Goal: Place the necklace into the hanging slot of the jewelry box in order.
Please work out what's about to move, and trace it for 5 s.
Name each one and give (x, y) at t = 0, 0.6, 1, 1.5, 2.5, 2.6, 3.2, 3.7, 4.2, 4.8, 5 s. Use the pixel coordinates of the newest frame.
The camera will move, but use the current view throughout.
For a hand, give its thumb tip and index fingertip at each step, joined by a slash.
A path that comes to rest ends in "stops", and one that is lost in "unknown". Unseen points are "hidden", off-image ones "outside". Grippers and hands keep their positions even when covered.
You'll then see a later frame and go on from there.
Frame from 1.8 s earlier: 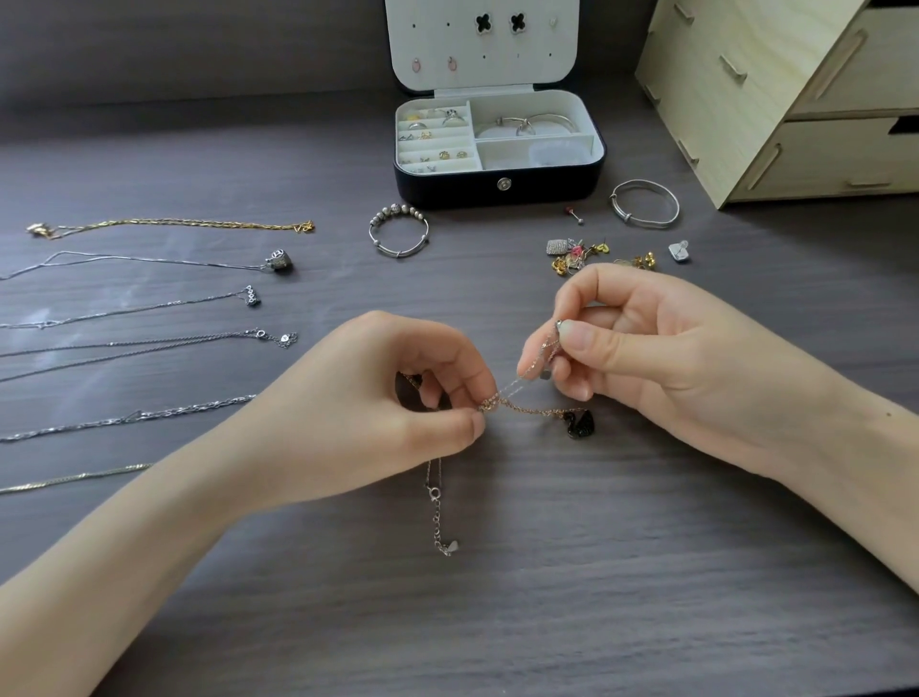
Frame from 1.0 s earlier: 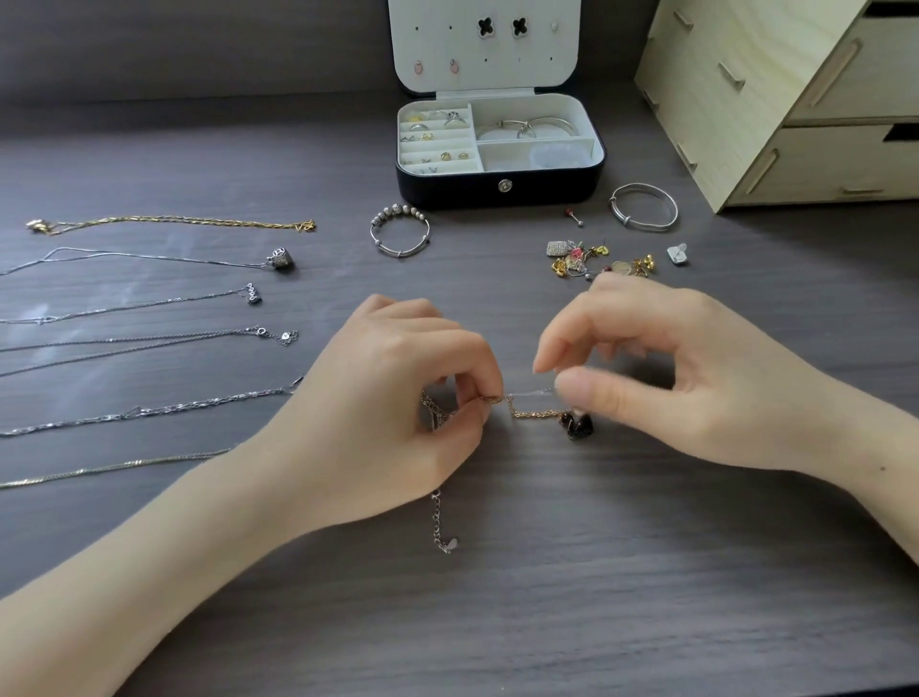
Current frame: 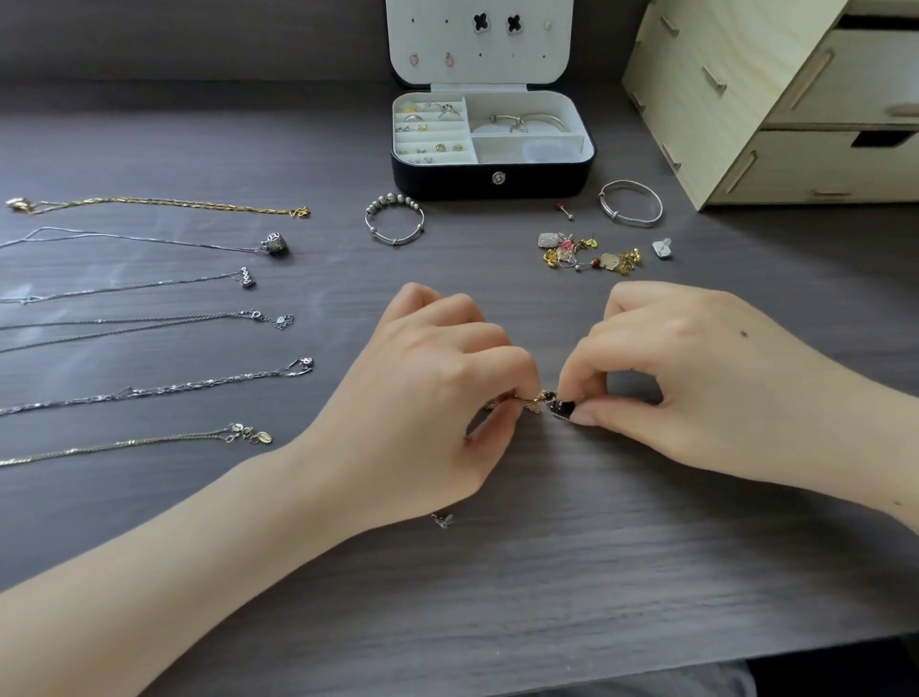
rose-gold necklace with black swan pendant: (540, 402) (539, 402) (543, 399) (541, 403) (544, 407) (551, 403) (539, 352) (533, 362) (544, 361) stops
thin silver necklace with small charms: (488, 414) (483, 408) (484, 405) (486, 407) (485, 404) (486, 401) (503, 395) (509, 392) (499, 392) (481, 391) (479, 387)
left hand: (507, 392)/(515, 399) (504, 391)/(508, 399) (502, 391)/(510, 397) (509, 389)/(518, 396) (505, 386)/(511, 398) (507, 386)/(511, 396) (508, 394)/(509, 360) (506, 397)/(510, 366) (520, 398)/(520, 373) (532, 388)/(532, 383) (534, 388)/(529, 380)
right hand: (572, 416)/(567, 412) (555, 400)/(563, 399) (568, 398)/(551, 388) (564, 414)/(547, 415) (570, 379)/(564, 387) (586, 370)/(578, 378) (578, 267)/(564, 274) (545, 415)/(568, 391) (579, 336)/(582, 348) (537, 293)/(547, 300) (509, 287)/(515, 290)

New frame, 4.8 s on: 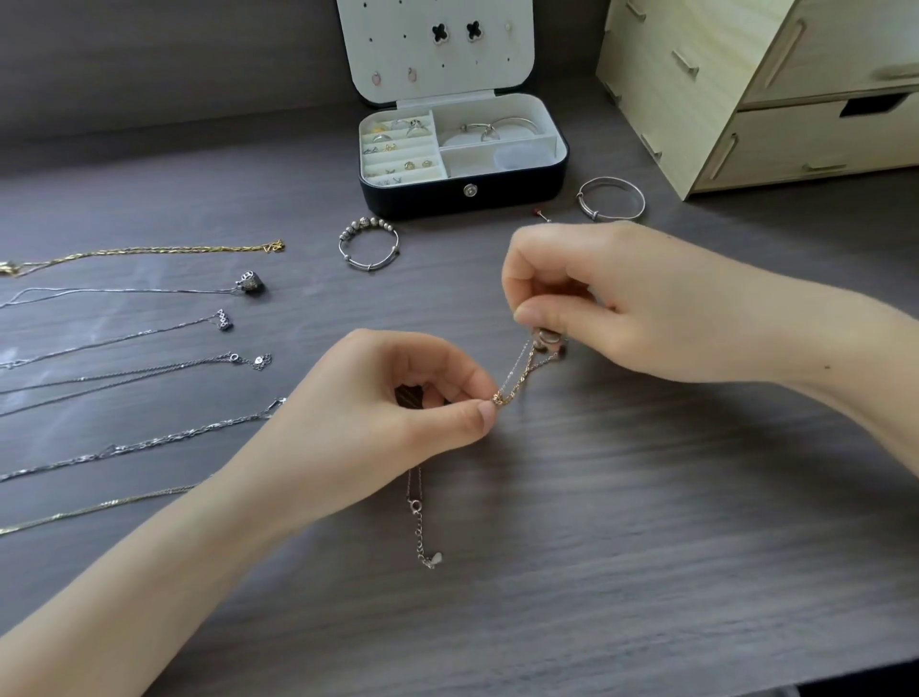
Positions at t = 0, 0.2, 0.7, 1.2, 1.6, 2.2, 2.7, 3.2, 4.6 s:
rose-gold necklace with black swan pendant: (520, 381) (520, 379) (529, 351) (528, 362) (490, 370) (492, 366) (490, 369) (495, 378) (492, 370)
thin silver necklace with small charms: (459, 420) (457, 415) (417, 470) (417, 476) (416, 477) (412, 484) (412, 479) (425, 405) (476, 367)
left hand: (509, 415)/(511, 407) (510, 415)/(506, 405) (508, 381)/(514, 381) (494, 371)/(497, 387) (482, 362)/(491, 365) (495, 374)/(497, 381) (508, 372)/(500, 388) (492, 374)/(495, 385) (464, 315)/(452, 331)
right hand: (510, 311)/(522, 317) (483, 306)/(489, 308) (485, 363)/(489, 384) (494, 334)/(508, 352) (488, 339)/(500, 357) (491, 339)/(499, 364) (489, 355)/(496, 381) (502, 367)/(513, 386) (497, 378)/(469, 347)

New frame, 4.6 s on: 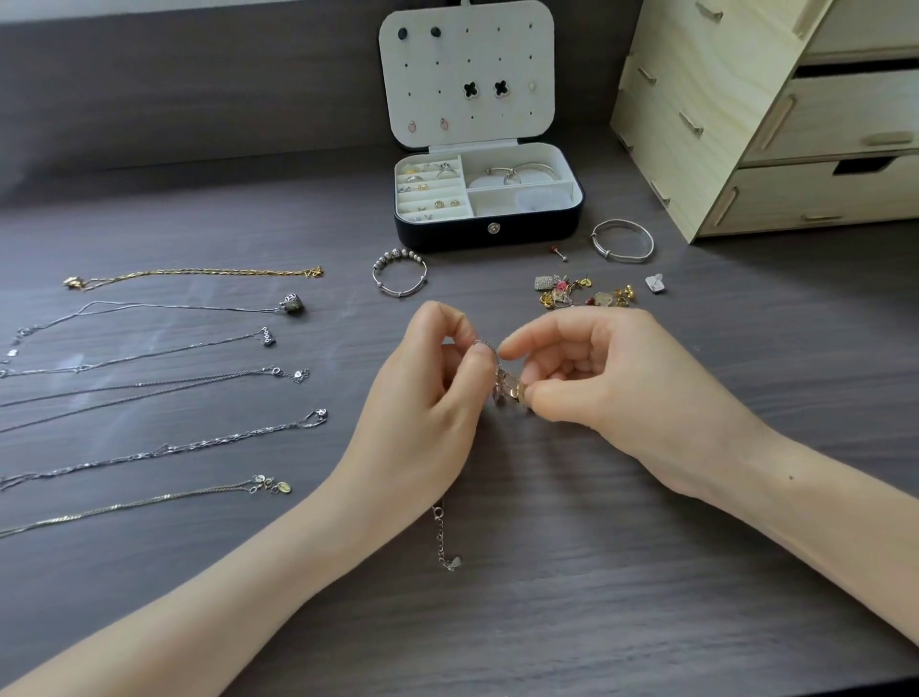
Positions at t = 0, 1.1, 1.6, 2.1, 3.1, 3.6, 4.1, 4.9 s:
rose-gold necklace with black swan pendant: (511, 391) (518, 383) (507, 392) (531, 360) (534, 400) (529, 398) (546, 379) (542, 369)
thin silver necklace with small charms: (497, 388) (514, 380) (503, 372) (513, 367) (522, 382) (519, 373) (524, 361) (532, 354)
left hand: (488, 341)/(477, 355) (497, 351)/(487, 366) (489, 343)/(479, 359) (500, 360)/(493, 368) (504, 369)/(488, 378) (502, 355)/(484, 364) (499, 361)/(484, 367) (523, 308)/(521, 359)
right hand: (515, 398)/(492, 369) (532, 344)/(530, 309) (524, 383)/(516, 383) (541, 322)/(542, 313) (550, 376)/(531, 375) (544, 370)/(553, 390) (553, 356)/(561, 361) (559, 341)/(569, 339)

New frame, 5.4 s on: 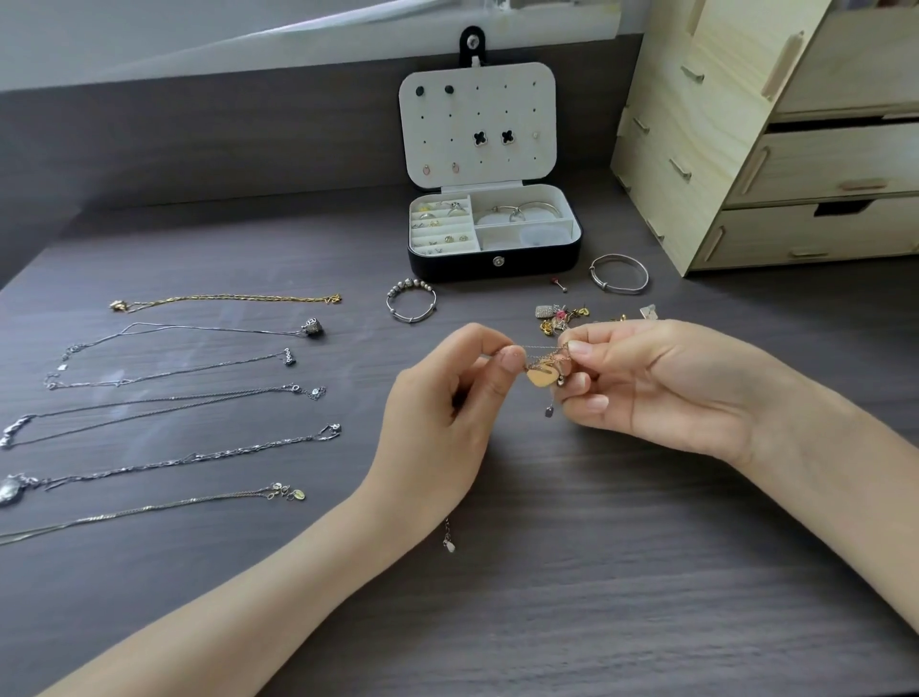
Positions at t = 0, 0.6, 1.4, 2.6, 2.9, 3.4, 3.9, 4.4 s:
rose-gold necklace with black swan pendant: (543, 371) (536, 354) (533, 389) (523, 387) (517, 401) (479, 411) (557, 430) (562, 458)
thin silver necklace with small charms: (534, 354) (541, 366) (534, 386) (506, 381) (486, 435) (494, 451) (539, 417) (541, 449)
left hand: (516, 348)/(512, 379) (530, 353)/(517, 387) (518, 359)/(505, 382) (535, 349)/(522, 384) (520, 329)/(528, 383) (523, 327)/(513, 389) (515, 343)/(477, 370) (516, 399)/(501, 434)
right hand: (565, 360)/(565, 354) (558, 340)/(552, 330) (553, 353)/(563, 359) (573, 343)/(587, 355) (604, 449)/(609, 458) (501, 450)/(509, 461) (583, 465)/(568, 465) (562, 467)/(562, 482)

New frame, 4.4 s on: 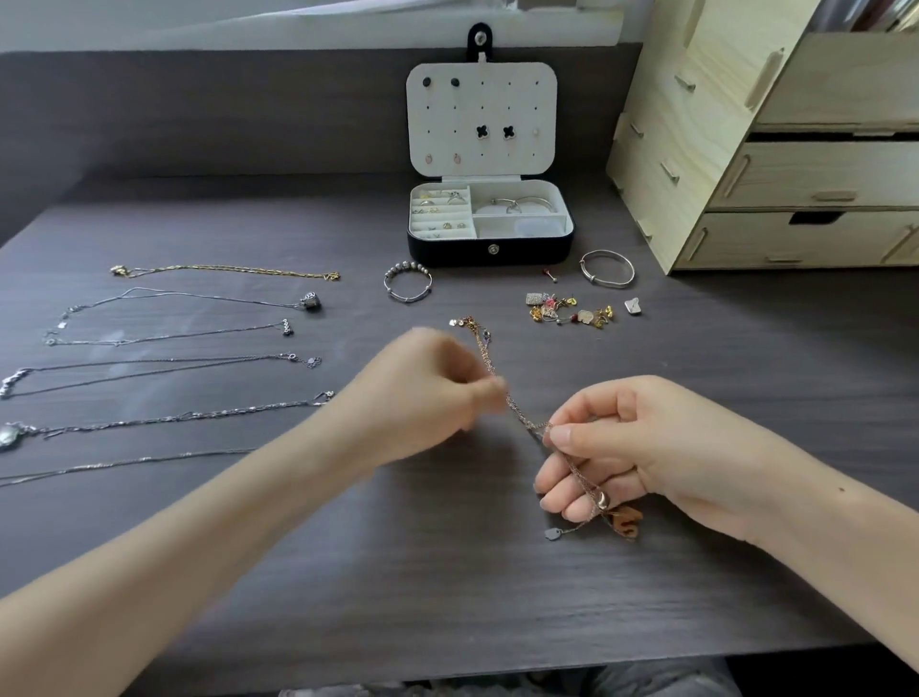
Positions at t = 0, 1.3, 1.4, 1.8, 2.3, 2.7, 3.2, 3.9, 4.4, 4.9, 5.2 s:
rose-gold necklace with black swan pendant: (543, 435) (591, 372) (603, 364) (623, 330) (643, 394) (633, 381) (635, 385) stops
thin silver necklace with small charms: (524, 423) (472, 431) (441, 408) (382, 374) (335, 382) (363, 385) (364, 303) (321, 249) (342, 274) (361, 281) (361, 281)
left hand: (503, 376)/(487, 409) (469, 407)/(464, 414) (446, 383)/(452, 398) (369, 346)/(356, 355) (330, 336)/(309, 343) (423, 333)/(421, 347) (345, 307)/(318, 326) (265, 222)/(272, 224) (278, 231)/(297, 218) (348, 251)/(385, 247) (378, 251)/(418, 250)
right hand: (543, 439)/(541, 453) (601, 378)/(609, 381) (616, 360)/(628, 369) (650, 330)/(669, 335) (676, 323)/(696, 326) (585, 349)/(599, 370) (397, 298)/(404, 322) (366, 293)/(377, 279) (416, 347)/(413, 319) (581, 318)/(575, 327) (637, 370)/(643, 362)

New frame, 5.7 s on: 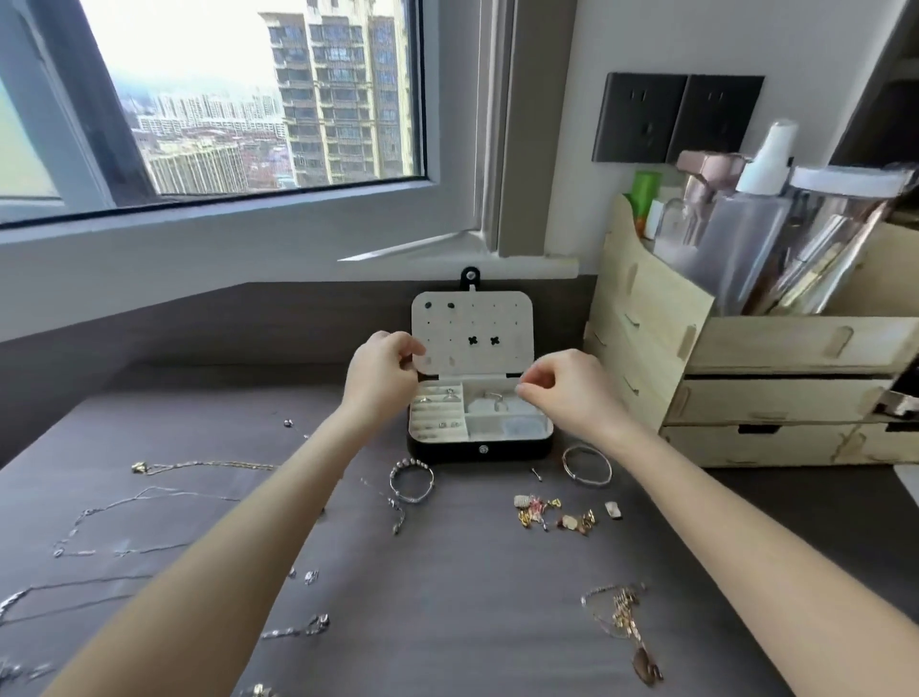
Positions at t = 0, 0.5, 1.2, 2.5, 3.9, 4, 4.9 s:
rose-gold necklace with black swan pendant: (626, 621) (626, 621) (626, 621) (626, 538) (474, 475) (489, 475) (457, 390)
white earring panel of the jewelry box: (472, 333) (461, 334) (461, 400) (482, 412) stops
left hand: (400, 365)/(421, 353) (403, 333)/(410, 285) (411, 360)/(437, 345) (603, 522)/(622, 490) (473, 397)/(409, 418) (488, 423)/(442, 436) (524, 177)/(515, 234)
right hand: (517, 383)/(515, 388) (469, 279)/(474, 277) (490, 415)/(500, 414) (626, 419)/(620, 444) (579, 553)/(575, 575) (574, 551)/(574, 576) (458, 291)/(471, 323)

